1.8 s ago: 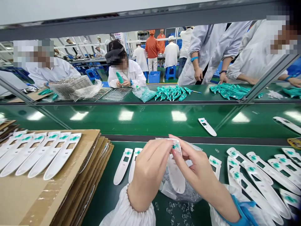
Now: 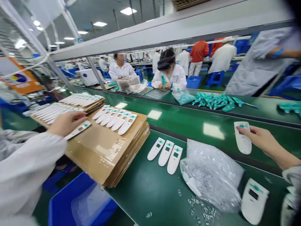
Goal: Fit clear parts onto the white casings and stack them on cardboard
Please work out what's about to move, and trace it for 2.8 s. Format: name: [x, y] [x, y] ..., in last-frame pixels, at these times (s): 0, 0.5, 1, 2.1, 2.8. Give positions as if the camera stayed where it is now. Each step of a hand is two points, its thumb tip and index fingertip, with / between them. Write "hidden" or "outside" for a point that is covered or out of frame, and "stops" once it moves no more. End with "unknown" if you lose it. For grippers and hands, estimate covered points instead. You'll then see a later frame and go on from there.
white casing with teal button: [243, 137] [275, 154] [257, 160] [232, 145] [232, 148]
right hand: [238, 129]/[239, 133] [255, 133]/[241, 135] [239, 144]/[223, 142] [216, 144]/[207, 131] [215, 146]/[208, 131]

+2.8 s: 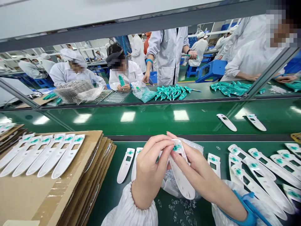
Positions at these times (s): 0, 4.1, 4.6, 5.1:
white casing with teal button: [227, 122] [202, 136] [215, 156] [188, 160]
right hand: [173, 153]/[166, 134] [189, 131]/[191, 131] [197, 149]/[197, 149] [177, 147]/[173, 147]

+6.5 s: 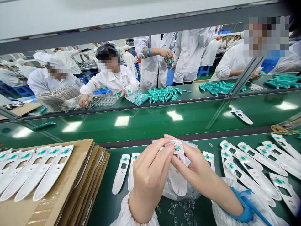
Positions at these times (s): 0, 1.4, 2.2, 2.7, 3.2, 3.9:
white casing with teal button: [209, 163] hidden [221, 173] [227, 167] [191, 153] [180, 159]

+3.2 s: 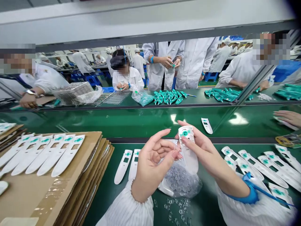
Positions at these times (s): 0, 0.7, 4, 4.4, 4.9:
white casing with teal button: [189, 149] [176, 150] [19, 184] stops
white casing with teal button: [206, 126] [206, 126] [197, 162] [188, 159] [182, 160]
left hand: [175, 152]/[170, 131] [159, 140]/[159, 134] [174, 172]/[174, 172] [173, 147]/[178, 144] [166, 143]/[169, 137]
right hand: [181, 136]/[177, 122] [172, 142]/[170, 125] [191, 148]/[189, 145] [182, 142]/[177, 141] [176, 142]/[173, 129]

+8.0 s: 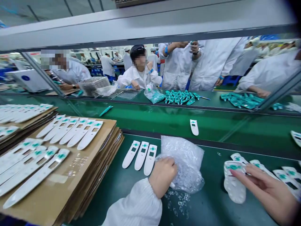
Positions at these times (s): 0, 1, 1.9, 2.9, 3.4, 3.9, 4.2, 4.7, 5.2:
white casing with teal button: [235, 181] [183, 141] [179, 139] [177, 146] [131, 153] [21, 200] [16, 194] [80, 154] [80, 154]
white casing with teal button: [194, 127] [194, 127] [194, 127] [194, 127] [194, 127] [149, 126] [161, 117] [209, 148] [196, 154]
left hand: [173, 173]/[174, 176] [174, 135]/[178, 134] [165, 134]/[176, 125] [166, 134]/[170, 134] [123, 152]/[124, 148] [71, 160]/[78, 157] [66, 165]/[72, 157] [175, 165]/[177, 170] [185, 142]/[184, 139]
right hand: [236, 177]/[235, 176] [180, 135]/[176, 132] [178, 137]/[172, 130] [175, 141]/[171, 130] [154, 132]/[152, 123] [146, 120]/[148, 122] [158, 113]/[158, 116] [199, 132]/[193, 131] [192, 135]/[187, 132]

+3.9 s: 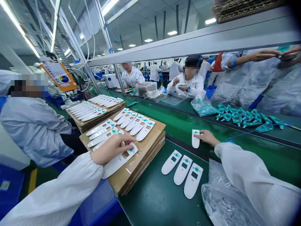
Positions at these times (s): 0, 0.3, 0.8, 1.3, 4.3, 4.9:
white casing with teal button: [119, 160] [127, 157] [163, 146] stops
white casing with teal button: [196, 138] [216, 133] outside outside hidden [132, 148]
white casing with teal button: outside outside outside outside [264, 159] outside
left hand: [137, 144]/[139, 143] [138, 147]/[140, 141] [232, 205]/[235, 213] outside [179, 149]/[179, 149] [252, 215]/[259, 221]
right hand: [195, 130]/[196, 134] [212, 127]/[212, 130] outside/[289, 176] outside/[282, 174] [261, 145]/[258, 150] outside/[298, 179]

